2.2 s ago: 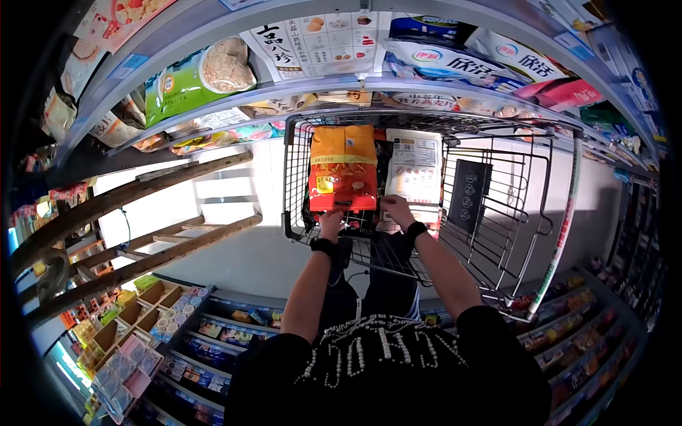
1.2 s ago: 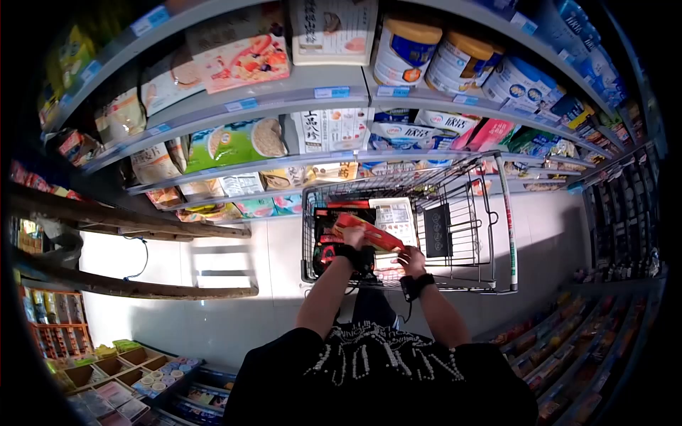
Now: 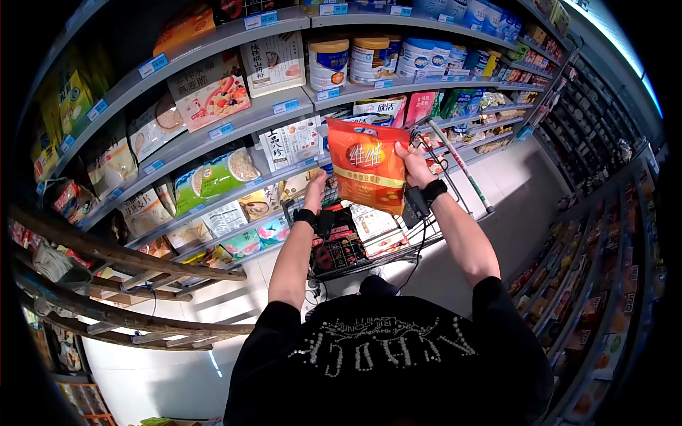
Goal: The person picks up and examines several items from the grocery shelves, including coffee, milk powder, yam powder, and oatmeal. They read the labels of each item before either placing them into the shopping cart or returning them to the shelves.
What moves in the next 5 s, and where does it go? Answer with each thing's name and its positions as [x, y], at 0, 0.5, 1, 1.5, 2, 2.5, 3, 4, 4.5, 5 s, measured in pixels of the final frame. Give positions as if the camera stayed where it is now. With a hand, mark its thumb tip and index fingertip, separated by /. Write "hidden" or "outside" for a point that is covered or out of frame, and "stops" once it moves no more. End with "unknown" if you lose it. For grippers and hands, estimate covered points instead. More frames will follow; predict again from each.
orange soy milk powder bag with handle slot: [368, 165] [384, 161] [375, 142] [357, 136] [309, 56] [183, 18] [174, 28] [184, 34] stops
black sesame paste bag: [339, 243] [339, 243] [339, 243] [339, 243] [339, 243] [339, 243] [339, 243] [339, 243] [339, 243] [332, 228]
left hand: [322, 170]/[323, 170] [346, 151]/[350, 154] [336, 137]/[345, 143] [315, 130]/[330, 134] [287, 86]/[274, 61] [154, 27]/[142, 27] [150, 48]/[150, 46] [312, 244]/[312, 243] [321, 249]/[321, 250] [315, 243]/[315, 245]
right hand: [398, 142]/[389, 144] [421, 134]/[411, 134] [410, 161]/[405, 154] [395, 150]/[390, 145] [345, 75]/[348, 62] [206, 24]/[202, 4] [196, 26]/[191, 22] [404, 193]/[401, 193] [366, 229]/[365, 229] [352, 231]/[354, 235]

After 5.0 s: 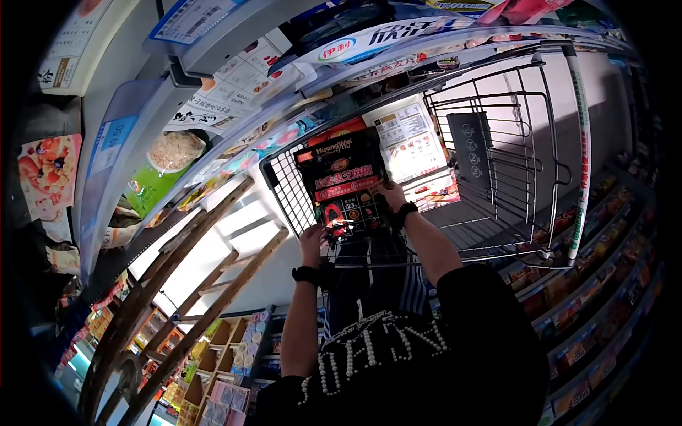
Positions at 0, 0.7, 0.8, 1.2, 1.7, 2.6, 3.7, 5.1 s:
black sesame paste bag: [346, 183] [347, 184] [363, 183] [423, 275] [476, 357] outside outside hidden
left hand: [320, 226]/[321, 222] [301, 231]/[305, 225] [294, 227]/[297, 222] [304, 214]/[306, 208] [405, 283]/[413, 269] outside outside unknown
right hand: [378, 182]/[380, 181] [373, 197]/[376, 202] [383, 211]/[386, 213] [463, 304]/[462, 309] [501, 397]/[496, 400] outside outside/[542, 423] unknown

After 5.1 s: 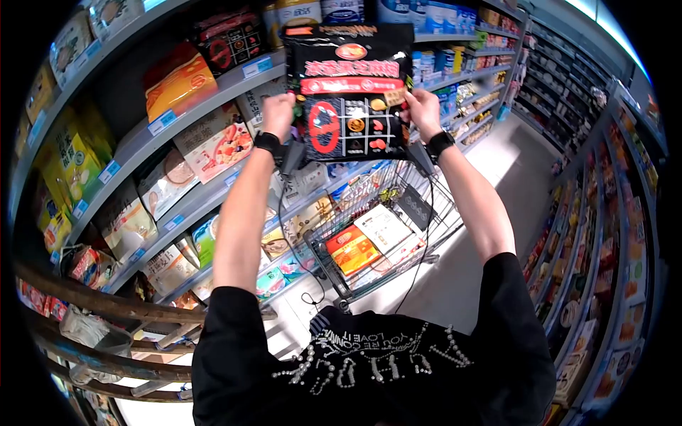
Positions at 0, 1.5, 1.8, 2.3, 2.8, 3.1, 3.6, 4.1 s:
black sesame paste bag: [350, 93] [228, 39] [237, 54] hidden hidden hidden hidden hidden
left hand: [291, 93]/[293, 100] [195, 51]/[197, 49] [204, 59]/[197, 51] [323, 186]/[326, 188] [359, 257]/[359, 255] [368, 249]/[369, 251] [379, 244]/[381, 245] [372, 247]/[370, 244]
right hand: [407, 91]/[406, 98] [254, 26]/[263, 12] [273, 54]/[273, 42] [381, 204]/[382, 199] [440, 239]/[441, 238] [405, 244]/[404, 242] [396, 247]/[396, 250] [392, 241]/[391, 244]

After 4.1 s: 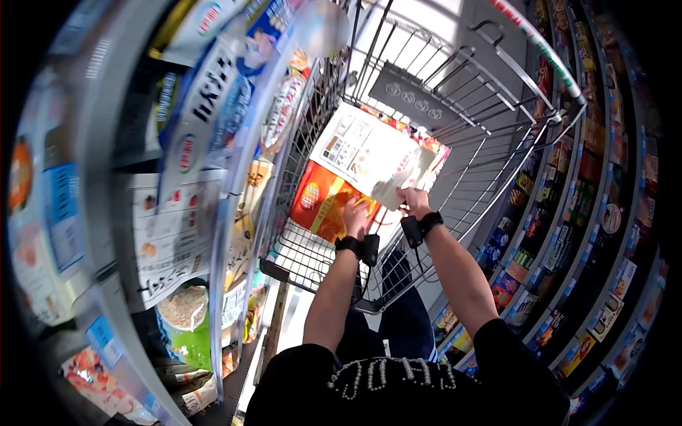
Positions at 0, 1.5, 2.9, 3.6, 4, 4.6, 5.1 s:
white yam powder bag: [363, 152] [455, 265] [486, 280] [516, 269] [398, 361] hidden hidden
left hand: [367, 204]/[359, 192] [413, 380]/[432, 339] [470, 371]/[478, 333] [496, 422]/[507, 372] outside unknown
right hand: [399, 187]/[398, 189] [508, 304]/[495, 307] [511, 311]/[504, 309] [536, 292]/[530, 296] [549, 343]/[514, 343] unknown

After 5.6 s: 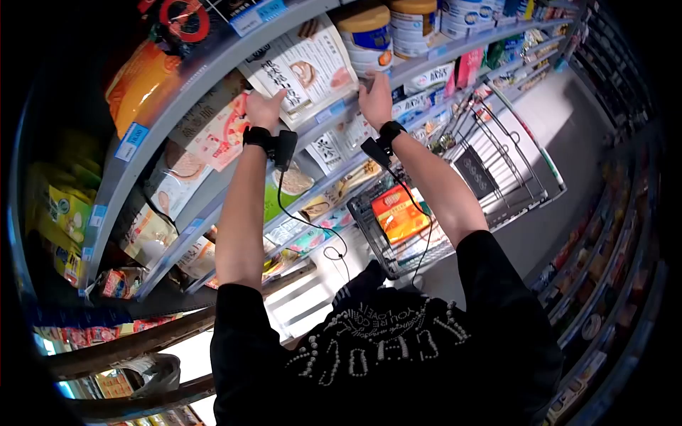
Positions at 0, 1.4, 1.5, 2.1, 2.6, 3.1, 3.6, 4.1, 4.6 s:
white yam powder bag: [302, 70] [304, 84] stops
orange and yellow soy milk powder bag: [401, 213] [401, 213] [401, 213] [395, 216] [410, 225] [449, 202] [490, 202] [494, 211] [496, 216]
left hand: [284, 93]/[267, 88] [391, 228]/[391, 228] [389, 225]/[389, 225] [384, 218]/[381, 219] [391, 216]/[390, 217] [426, 185]/[423, 184] [460, 174]/[455, 169] [460, 182]/[457, 177] [465, 185]/[461, 182]
right hand: [364, 86]/[370, 73] [420, 236]/[420, 235] [418, 229]/[419, 228] [412, 200]/[413, 199] [429, 218]/[431, 219] [482, 202]/[483, 206] [538, 196]/[535, 198] [540, 209]/[538, 210] [542, 213]/[540, 213]

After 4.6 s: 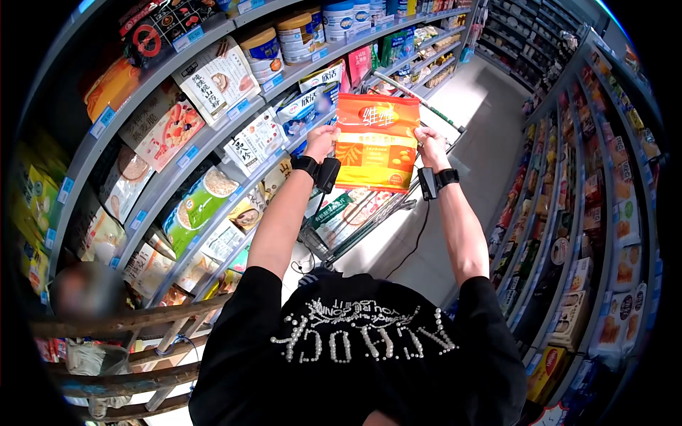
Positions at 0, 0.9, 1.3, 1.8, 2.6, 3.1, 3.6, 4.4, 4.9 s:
orange and yellow soy milk powder bag: [376, 143] [354, 133] [255, 81] [119, 71] [112, 81] [85, 101] stops
white and green oatmeal bag: [343, 211] [343, 211] [343, 211] [343, 211] [343, 211] [343, 211] [343, 211] [334, 225] [333, 224]
left hand: [339, 126]/[338, 127] [315, 119]/[313, 120] [199, 87]/[200, 88] [67, 96]/[70, 93] [83, 97]/[82, 95] [263, 146]/[265, 142] [325, 231]/[325, 230] [323, 237]/[318, 238] [316, 234]/[317, 236]
right hand: [417, 127]/[416, 127] [393, 107]/[393, 108] [287, 37]/[291, 40] [119, 38]/[122, 22] [118, 61]/[111, 47] [283, 145]/[280, 139] [375, 212]/[372, 210] [350, 203]/[355, 195] [350, 201]/[354, 205]

